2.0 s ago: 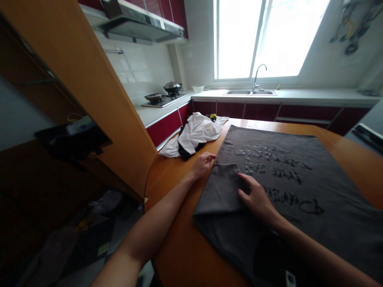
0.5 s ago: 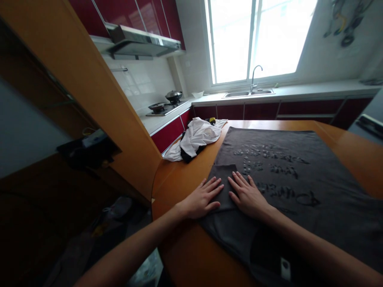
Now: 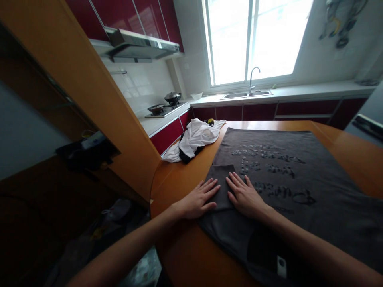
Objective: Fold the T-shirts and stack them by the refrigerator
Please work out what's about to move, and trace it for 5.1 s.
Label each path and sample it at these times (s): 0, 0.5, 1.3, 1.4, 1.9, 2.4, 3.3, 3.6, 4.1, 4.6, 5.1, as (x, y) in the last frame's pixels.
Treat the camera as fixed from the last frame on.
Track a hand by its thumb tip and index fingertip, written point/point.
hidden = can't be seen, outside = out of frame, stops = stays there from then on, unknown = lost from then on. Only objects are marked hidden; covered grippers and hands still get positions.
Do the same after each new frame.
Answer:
left hand: (216, 205)/(221, 186) (226, 175)/(231, 167) (229, 174)/(235, 164) (229, 173)/(235, 164) (229, 173)/(235, 163) (228, 173)/(235, 165) (226, 170)/(231, 161) (222, 165)/(227, 158) (223, 168)/(228, 160) (229, 210)/(231, 186) (225, 209)/(230, 186)

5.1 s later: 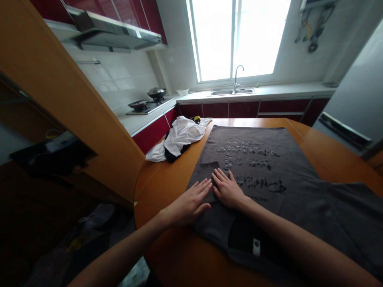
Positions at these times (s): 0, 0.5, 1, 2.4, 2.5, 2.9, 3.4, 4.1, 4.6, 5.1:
left hand: (210, 203)/(214, 182) (214, 166)/(214, 157) (216, 167)/(220, 159) (217, 171)/(219, 160) (217, 170)/(219, 160) (216, 169)/(218, 159) (215, 168)/(218, 158) (216, 168)/(218, 157) (274, 203)/(295, 200) (276, 191)/(277, 194)
right hand: (214, 187)/(212, 174) (213, 187)/(211, 173) (213, 187)/(211, 172) (292, 154)/(289, 150) (340, 169)/(338, 164) outside outside (350, 176)/(339, 168) (315, 176)/(310, 168) (310, 179)/(308, 170)

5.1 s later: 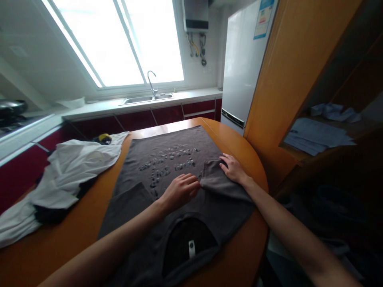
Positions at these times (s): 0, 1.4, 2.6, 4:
dark gray printed T-shirt: (172, 173) (173, 182) stops
left hand: (198, 189)/(200, 191) (126, 183)/(133, 176) (141, 210)/(145, 192) (104, 203)/(106, 203)
right hand: (220, 164)/(219, 157) (219, 164)/(220, 155) (220, 161)/(220, 152) (229, 154)/(227, 157)

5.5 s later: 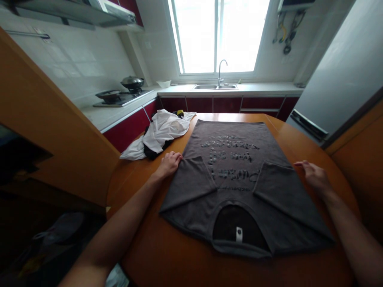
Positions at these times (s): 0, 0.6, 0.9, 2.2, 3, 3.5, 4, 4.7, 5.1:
left hand: (181, 157)/(182, 159) (177, 161)/(183, 159) (180, 158)/(185, 155) (203, 176)/(202, 161) (186, 159)/(189, 156) (178, 159)/(182, 159) (175, 159)/(180, 160) (176, 156)/(178, 156) (183, 159)/(179, 161)

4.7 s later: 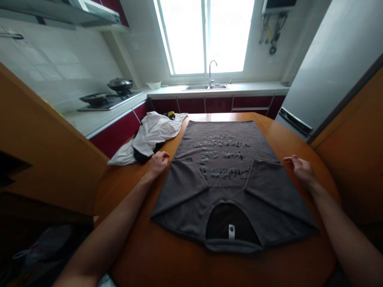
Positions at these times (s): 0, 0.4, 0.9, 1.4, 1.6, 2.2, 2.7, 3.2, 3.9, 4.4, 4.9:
left hand: (168, 159)/(170, 158) (175, 161)/(171, 164) (175, 161)/(170, 159) (173, 159)/(172, 158) (167, 154)/(170, 152) (193, 172)/(190, 157) (197, 179)/(200, 164) (211, 218)/(221, 194) (166, 233)/(177, 226) (153, 229)/(168, 228) (156, 222)/(168, 221)
right hand: (291, 155)/(284, 160) (291, 155)/(284, 160) (291, 155)/(284, 160) (291, 155)/(284, 160) (291, 155)/(284, 160) (291, 155)/(284, 160) (289, 156)/(284, 157) (252, 202)/(244, 184) (289, 235)/(279, 219) (305, 238)/(295, 235) (308, 230)/(296, 228)

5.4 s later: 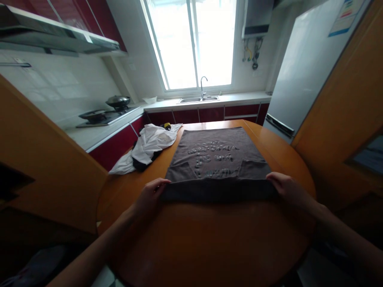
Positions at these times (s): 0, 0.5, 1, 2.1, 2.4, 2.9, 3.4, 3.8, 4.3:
dark gray printed T-shirt: (215, 165) (216, 165) (216, 157) (214, 150) (214, 150) (213, 148) (212, 157) (211, 175) (212, 175)
left hand: (167, 184)/(170, 184) (165, 191)/(165, 189) (162, 164)/(162, 163) (180, 147)/(179, 149) (173, 148)/(170, 148) (170, 168)/(168, 169) (159, 181)/(160, 182) (143, 215)/(144, 218) (180, 184)/(184, 177)
right hand: (268, 180)/(265, 182) (275, 185)/(275, 186) (272, 152)/(272, 154) (246, 142)/(249, 144) (255, 143)/(257, 145) (263, 161)/(266, 165) (270, 175)/(270, 180) (288, 207)/(289, 211) (248, 182)/(244, 174)

